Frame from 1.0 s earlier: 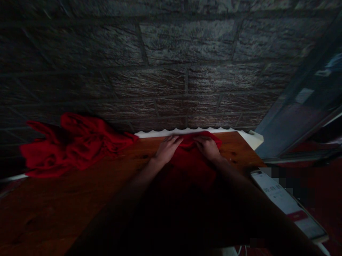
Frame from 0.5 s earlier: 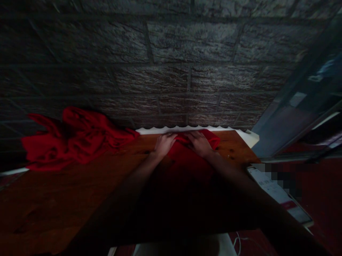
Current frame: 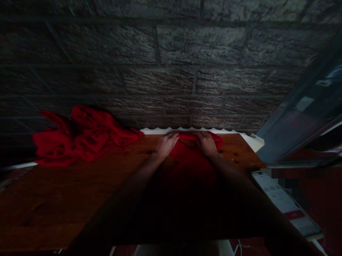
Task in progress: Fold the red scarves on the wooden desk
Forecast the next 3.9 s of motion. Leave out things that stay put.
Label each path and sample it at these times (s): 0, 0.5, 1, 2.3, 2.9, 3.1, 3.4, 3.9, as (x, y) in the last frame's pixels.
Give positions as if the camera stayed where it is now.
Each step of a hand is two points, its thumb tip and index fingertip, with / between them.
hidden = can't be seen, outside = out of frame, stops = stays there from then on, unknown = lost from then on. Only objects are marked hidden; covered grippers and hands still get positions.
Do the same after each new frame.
left hand: (179, 138)/(179, 133) (178, 139)/(180, 138) (177, 141)/(182, 135) (177, 142)/(180, 140) (175, 136)/(174, 132) (176, 138)/(176, 134) (172, 141)/(176, 137) (171, 145)/(177, 143)
right hand: (197, 139)/(193, 133) (199, 139)/(195, 131) (204, 138)/(202, 129) (211, 141)/(208, 132) (216, 139)/(211, 130) (218, 138)/(214, 128) (215, 140)/(210, 130) (219, 142)/(214, 131)

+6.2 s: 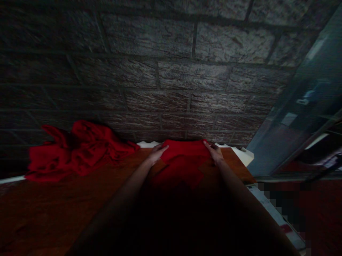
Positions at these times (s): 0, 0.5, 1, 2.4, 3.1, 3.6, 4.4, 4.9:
red fringed scarf: (182, 171) (181, 170) (182, 164) (185, 170) (184, 176) (184, 178) (182, 176) (181, 175)
left hand: (169, 145)/(169, 146) (167, 145)/(167, 145) (189, 172)/(185, 158) (183, 188)/(185, 173) (168, 162)/(171, 153) (161, 161)/(165, 157) (162, 161)/(171, 153) (162, 156)/(164, 150)
right hand: (204, 144)/(204, 144) (202, 143)/(204, 143) (200, 148)/(199, 143) (198, 172)/(195, 170) (206, 159)/(207, 146) (211, 158)/(205, 151) (202, 157)/(196, 148) (208, 153)/(206, 149)

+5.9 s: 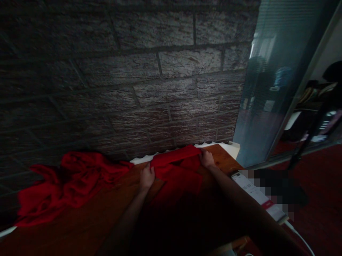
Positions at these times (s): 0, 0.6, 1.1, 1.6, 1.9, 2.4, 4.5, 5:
red fringed scarf: (177, 178) (175, 178) (175, 178) (176, 177) (177, 177) (177, 178) (152, 193) (157, 191)
left hand: (152, 166)/(153, 161) (152, 165)/(154, 156) (151, 168)/(151, 160) (161, 173)/(157, 170) (169, 197)/(167, 178) (174, 194)/(176, 189) (138, 178)/(138, 173) (132, 172)/(131, 176)
right hand: (200, 153)/(197, 148) (200, 153)/(198, 150) (202, 155)/(202, 149) (199, 159)/(202, 155) (189, 190)/(188, 173) (193, 190)/(190, 177) (179, 197)/(176, 195) (189, 179)/(187, 178)

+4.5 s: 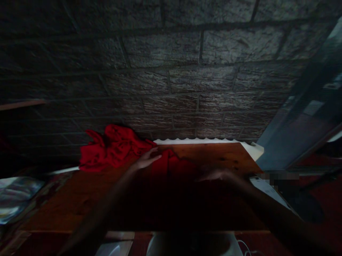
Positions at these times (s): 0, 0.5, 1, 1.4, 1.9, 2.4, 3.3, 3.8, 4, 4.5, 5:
red fringed scarf: (172, 172) (175, 171) (173, 172) (175, 169) (177, 170) (179, 170) (177, 171) stops
left hand: (161, 157)/(160, 153) (156, 151)/(154, 153) (158, 148)/(157, 146) (162, 148)/(161, 151) (168, 150)/(166, 144) (186, 170)/(182, 153) (165, 149)/(163, 150) (161, 146)/(159, 143) (168, 161)/(166, 149) (162, 159)/(160, 150) (166, 163)/(161, 151)
right hand: (196, 182)/(192, 179) (205, 169)/(203, 167) (185, 159)/(189, 159) (193, 155)/(195, 157) (193, 154)/(194, 154) unknown

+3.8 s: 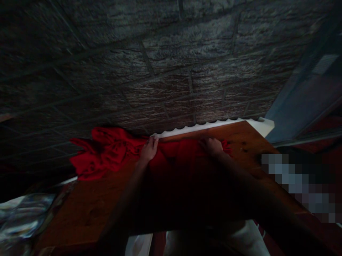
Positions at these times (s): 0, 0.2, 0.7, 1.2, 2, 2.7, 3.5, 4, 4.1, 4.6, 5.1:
left hand: (158, 141)/(156, 138) (169, 156)/(164, 143) (161, 155)/(158, 145) (166, 158)/(160, 145) (178, 173)/(178, 167) (189, 197)/(191, 186) (185, 200)/(187, 184) (163, 157)/(160, 148) (155, 147)/(155, 146) (152, 144)/(152, 147) (156, 146)/(154, 147)
right hand: (199, 141)/(200, 141) (201, 140)/(201, 139) (183, 187)/(182, 177) (191, 198)/(186, 195) (197, 178)/(198, 183) (191, 182)/(195, 191) (193, 173)/(197, 174) (184, 160)/(183, 150) (176, 149)/(175, 144) (165, 149)/(168, 142) (168, 145)/(167, 143)

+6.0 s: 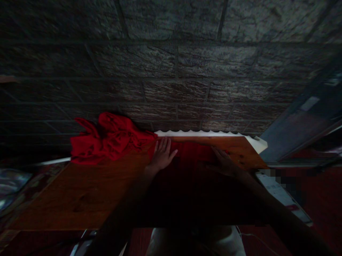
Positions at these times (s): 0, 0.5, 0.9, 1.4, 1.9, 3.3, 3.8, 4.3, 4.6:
left hand: (176, 151)/(170, 140) (189, 163)/(186, 148) unknown
right hand: (208, 165)/(210, 147) (227, 149)/(223, 143) (210, 157)/(209, 145) (207, 147)/(210, 148) (213, 149)/(213, 148) unknown

